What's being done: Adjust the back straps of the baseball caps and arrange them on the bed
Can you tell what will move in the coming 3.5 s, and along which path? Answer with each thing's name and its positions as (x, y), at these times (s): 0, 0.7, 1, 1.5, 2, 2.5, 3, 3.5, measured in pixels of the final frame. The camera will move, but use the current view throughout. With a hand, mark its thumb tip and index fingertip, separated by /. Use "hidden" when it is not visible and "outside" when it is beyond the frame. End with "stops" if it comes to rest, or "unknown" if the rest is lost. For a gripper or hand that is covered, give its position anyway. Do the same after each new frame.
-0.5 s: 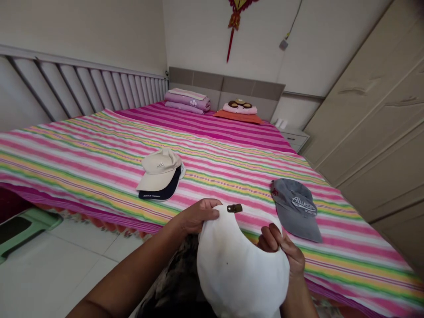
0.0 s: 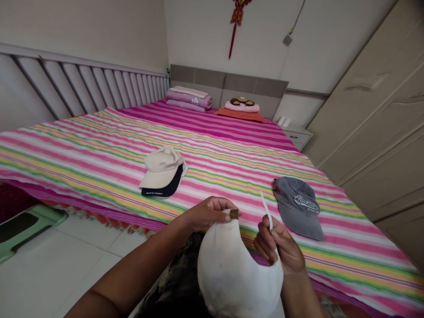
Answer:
white baseball cap: (237, 272) (232, 275) (230, 275) (227, 272) (227, 274) (226, 278) stops
left hand: (233, 220)/(238, 214) (238, 231)/(238, 220) (233, 219)/(233, 212) (226, 211)/(228, 207) (229, 218)/(230, 209) (231, 225)/(234, 214) stops
right hand: (272, 228)/(265, 226) (239, 223)/(247, 232) (250, 213)/(254, 231) (247, 218)/(256, 235) (241, 224)/(243, 236) (239, 224)/(244, 237) (236, 224)/(240, 232) (239, 223)/(243, 233)

